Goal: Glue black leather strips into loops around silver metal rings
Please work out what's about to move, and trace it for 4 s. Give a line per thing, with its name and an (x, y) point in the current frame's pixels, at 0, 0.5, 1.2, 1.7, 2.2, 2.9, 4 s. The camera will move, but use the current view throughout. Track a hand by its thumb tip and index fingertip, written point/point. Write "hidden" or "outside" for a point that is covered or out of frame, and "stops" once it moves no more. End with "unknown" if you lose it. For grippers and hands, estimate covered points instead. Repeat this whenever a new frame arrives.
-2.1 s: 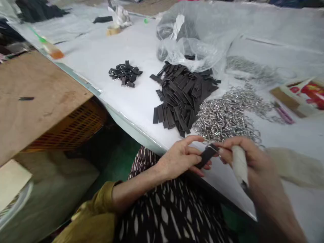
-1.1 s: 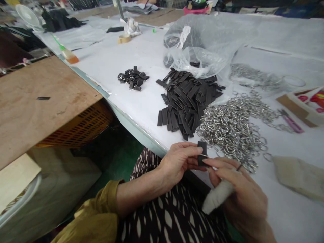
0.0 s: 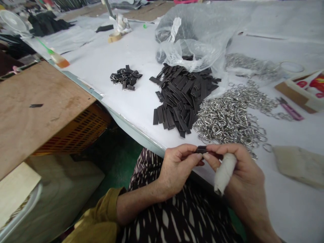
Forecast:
awl with white wrapped handle: (225, 173) (225, 171) (217, 169) (295, 194) outside outside (315, 183)
black leather strip: (201, 150) (202, 151) (198, 149) (196, 151) (206, 156) (219, 161) (216, 162)
left hand: (204, 154)/(206, 154) (207, 157)/(211, 156) (204, 154)/(205, 154) (202, 151)/(203, 156) (214, 155)/(214, 161) (227, 162)/(225, 166) (222, 168)/(224, 169)

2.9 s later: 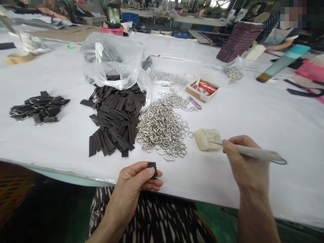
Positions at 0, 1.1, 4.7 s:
awl with white wrapped handle: (256, 153) (193, 160) (189, 167)
black leather strip: (152, 169) (147, 173) hidden
left hand: (156, 167)/(158, 171) (150, 178)/(154, 176) (93, 145)/(87, 143)
right hand: (222, 140)/(225, 146) (170, 160)/(177, 164) (169, 154)/(171, 153)

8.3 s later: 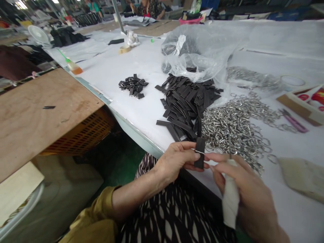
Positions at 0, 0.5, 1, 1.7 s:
awl with white wrapped handle: (231, 196) (227, 202) (234, 181) (237, 181)
black leather strip: (200, 153) (200, 156) (201, 155) (204, 159)
left hand: (204, 157)/(208, 150) (202, 151)/(199, 153) (210, 162)/(213, 160) (205, 164)/(211, 164)
right hand: (213, 170)/(211, 170) (211, 174)/(207, 177) (210, 160)/(217, 157) (211, 161)/(217, 158)

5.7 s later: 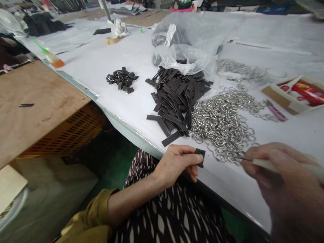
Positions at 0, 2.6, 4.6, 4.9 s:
awl with white wrapped handle: (276, 166) (250, 183) (230, 175) (242, 184)
black leather strip: (200, 157) (190, 156) hidden hidden
left hand: (205, 157)/(200, 164) (195, 158)/(192, 164) (154, 118)/(156, 113) (154, 118)/(156, 120)
right hand: (257, 156)/(255, 163) (211, 157)/(210, 154) (205, 162)/(209, 157) (215, 162)/(219, 158)

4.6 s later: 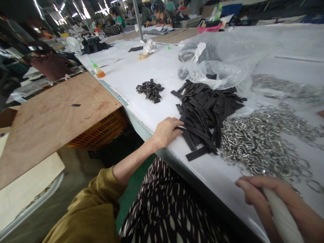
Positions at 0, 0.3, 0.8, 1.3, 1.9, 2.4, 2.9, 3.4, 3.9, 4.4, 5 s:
awl with white wrapped handle: (282, 216) (303, 233) (302, 239) (267, 223) (263, 223) (273, 239) (277, 233) (297, 238) (244, 223) (265, 235) (264, 211)
black leather strip: (179, 128) (181, 124) (179, 119) (233, 182) (240, 186) (234, 184) (231, 180) (230, 180) (222, 169) stops
silver metal ring: hidden hidden hidden hidden (247, 176) (239, 173) (233, 172) (229, 178) (221, 165) (225, 175) hidden
left hand: (180, 130)/(182, 126) (179, 130)/(180, 132) (183, 122)/(185, 121) (238, 185)/(243, 185) (240, 194)/(243, 177) (241, 187)/(237, 167) (239, 185)/(232, 168) (236, 184)/(240, 175) (229, 172)/(230, 166) (229, 170)/(227, 172) (234, 178)/(237, 175)
right hand: (244, 190)/(248, 185) (258, 193)/(262, 190) (278, 203)/(277, 195) (272, 201)/(260, 191) (258, 194)/(251, 186) (257, 199)/(251, 193) (250, 190)/(251, 194) (247, 189)/(252, 189) (237, 195)/(229, 195) (235, 191)/(236, 194) (233, 177)/(241, 176)

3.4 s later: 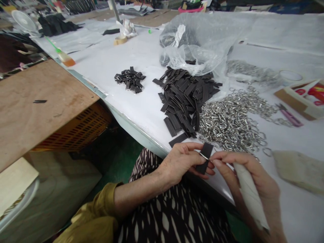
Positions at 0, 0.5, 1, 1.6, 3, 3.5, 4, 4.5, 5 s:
awl with white wrapped handle: (251, 194) (214, 192) (229, 197) (229, 179) (231, 174) (230, 176) (229, 175) (321, 208) outside
black leather strip: (204, 158) (198, 149) (199, 149) (200, 149) (197, 152) (196, 152) (196, 153) (197, 157) (204, 158)
silver metal ring: (204, 156) (197, 146) (200, 154) hidden hidden hidden hidden hidden hidden
left hand: (209, 160)/(213, 152) (203, 151)/(205, 146) (203, 149)/(202, 151) (206, 155)/(209, 153) (204, 156)/(206, 158) (204, 155)/(205, 158) (204, 155)/(203, 160) (205, 156)/(206, 162) (212, 157)/(214, 166)
right hand: (218, 163)/(221, 162) (210, 169)/(203, 171) (208, 167)/(208, 169) (207, 154)/(213, 152) (204, 157)/(212, 156) stops

